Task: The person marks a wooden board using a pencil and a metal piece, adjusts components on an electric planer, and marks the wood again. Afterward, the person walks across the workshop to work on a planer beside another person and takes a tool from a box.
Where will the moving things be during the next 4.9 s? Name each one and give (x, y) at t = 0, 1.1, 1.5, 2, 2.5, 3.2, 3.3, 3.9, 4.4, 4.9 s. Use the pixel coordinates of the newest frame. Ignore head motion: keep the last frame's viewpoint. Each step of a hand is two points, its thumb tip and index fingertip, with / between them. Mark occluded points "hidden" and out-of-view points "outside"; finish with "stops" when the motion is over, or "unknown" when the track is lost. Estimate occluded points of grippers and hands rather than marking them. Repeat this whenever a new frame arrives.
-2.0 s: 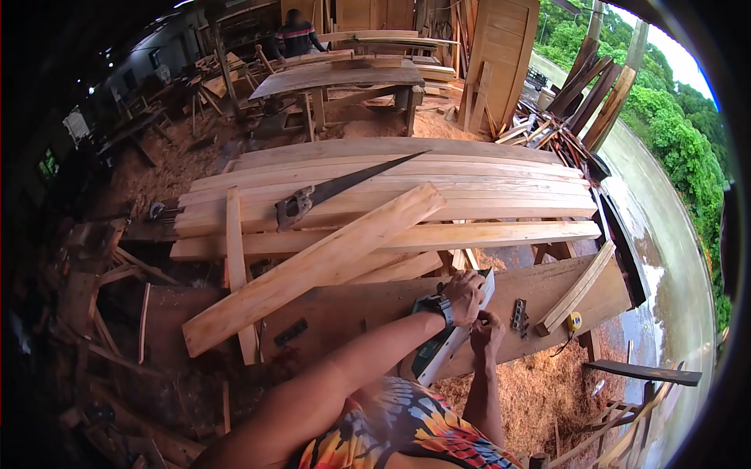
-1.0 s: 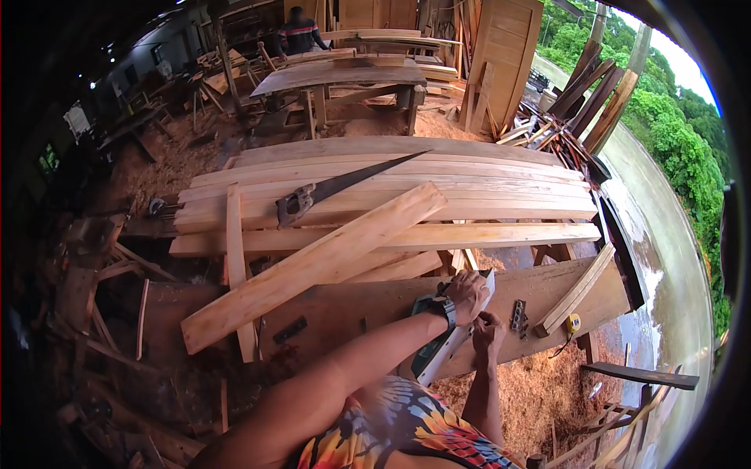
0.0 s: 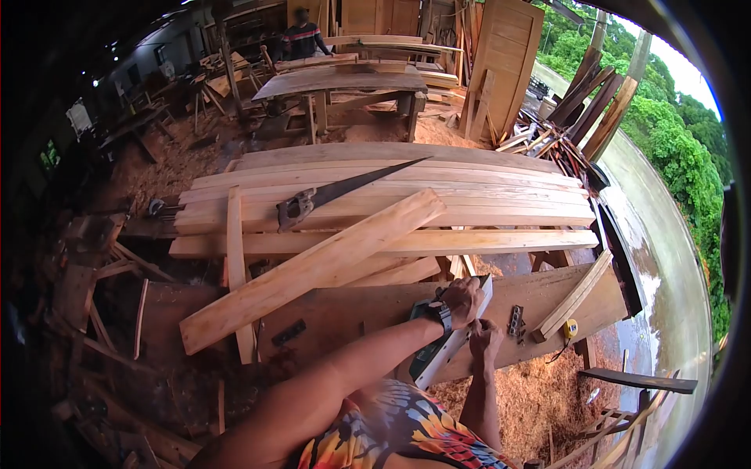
left hand: (478, 302)/(474, 300) (466, 303)/(462, 289) stops

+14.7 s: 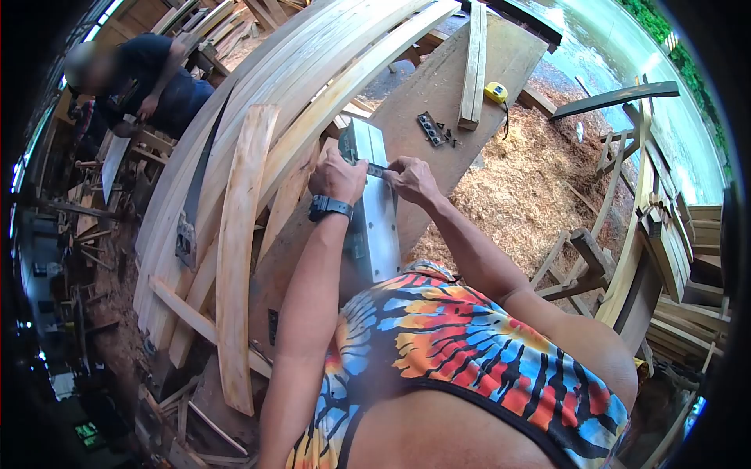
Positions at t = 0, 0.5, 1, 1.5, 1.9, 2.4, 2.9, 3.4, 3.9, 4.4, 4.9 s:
thin dark metal piece: (386, 172) (389, 179) (388, 177) (387, 174) (385, 172) (387, 173) (386, 173) (387, 173) (407, 178) (397, 187) (397, 193)
right hand: (391, 175)/(389, 171) (390, 176)/(388, 170) (391, 174)/(389, 168) (391, 175)/(388, 169) (393, 173)/(390, 167) (391, 174)/(390, 169) (393, 176)/(389, 171) (389, 174)/(390, 171) (398, 161)/(397, 169) (397, 178)/(387, 177) (397, 179)/(386, 176)

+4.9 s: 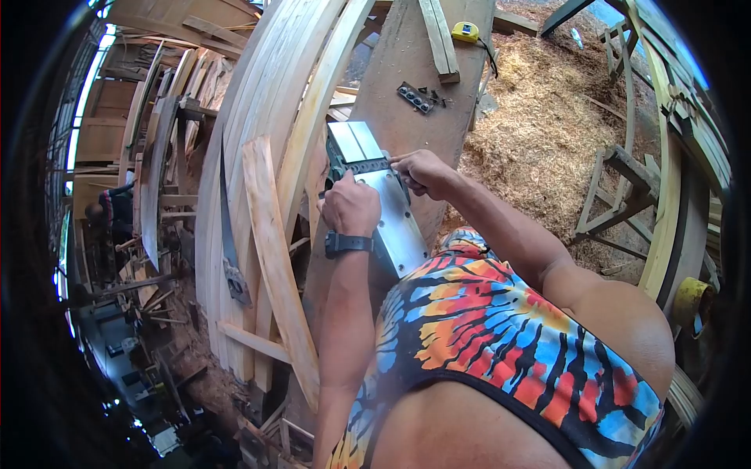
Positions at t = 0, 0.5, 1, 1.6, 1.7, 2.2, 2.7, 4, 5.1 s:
thin dark metal piece: (400, 178) (403, 175) (398, 179) (399, 178) (399, 178) (401, 178) (407, 173) (406, 176) (392, 163)
left hand: (360, 185)/(351, 174) (361, 183)/(356, 181) (363, 182)/(356, 182) (368, 188)/(359, 184) (368, 189)/(357, 184) (370, 185)/(357, 183) (369, 173)/(358, 176) (347, 169)/(342, 165) (349, 160)/(345, 162)
right hand: (394, 166)/(385, 165) (394, 163)/(396, 168) (393, 171)/(382, 167) (390, 181)/(385, 182) (386, 179)/(384, 184) (391, 166)/(391, 169) (393, 161)/(395, 166) (399, 167)/(385, 163) (384, 151)/(393, 156)

